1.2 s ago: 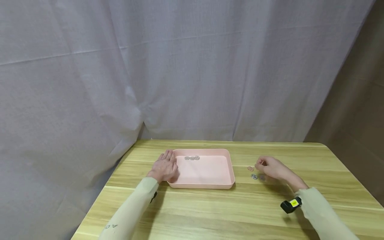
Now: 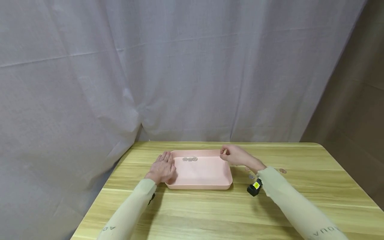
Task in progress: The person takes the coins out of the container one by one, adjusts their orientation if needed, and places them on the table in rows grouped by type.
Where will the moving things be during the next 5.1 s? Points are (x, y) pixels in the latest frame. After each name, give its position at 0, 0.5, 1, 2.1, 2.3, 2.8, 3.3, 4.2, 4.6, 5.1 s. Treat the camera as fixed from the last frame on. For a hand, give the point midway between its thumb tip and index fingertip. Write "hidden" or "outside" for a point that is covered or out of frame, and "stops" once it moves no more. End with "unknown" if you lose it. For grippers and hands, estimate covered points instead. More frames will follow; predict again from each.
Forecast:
silver coin: (195, 159) (195, 159) (195, 159) (196, 160) (197, 160) (198, 162) (199, 163) (201, 161) (207, 160) (218, 162)
right hand: (227, 156) (215, 155) (206, 156) (203, 162) (203, 162) (206, 163) (207, 164) (208, 161) (213, 159) (224, 161)

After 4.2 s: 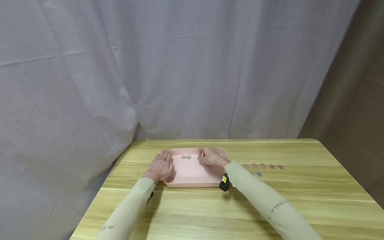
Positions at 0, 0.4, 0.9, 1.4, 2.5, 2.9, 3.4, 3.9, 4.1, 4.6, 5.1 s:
silver coin: (199, 159) (205, 157) (216, 159) (228, 158) (255, 165) (263, 171) (267, 173) stops
right hand: (206, 159) (212, 157) (222, 158) (232, 158) (262, 164) (269, 171) (273, 171) (271, 167) (267, 163) (254, 154) (242, 150)

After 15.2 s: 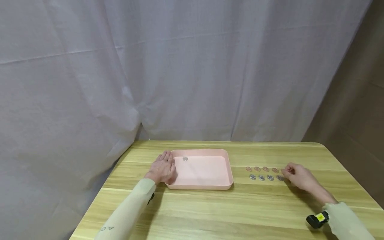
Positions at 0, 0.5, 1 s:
right hand: (288, 173) (276, 167) (260, 160)

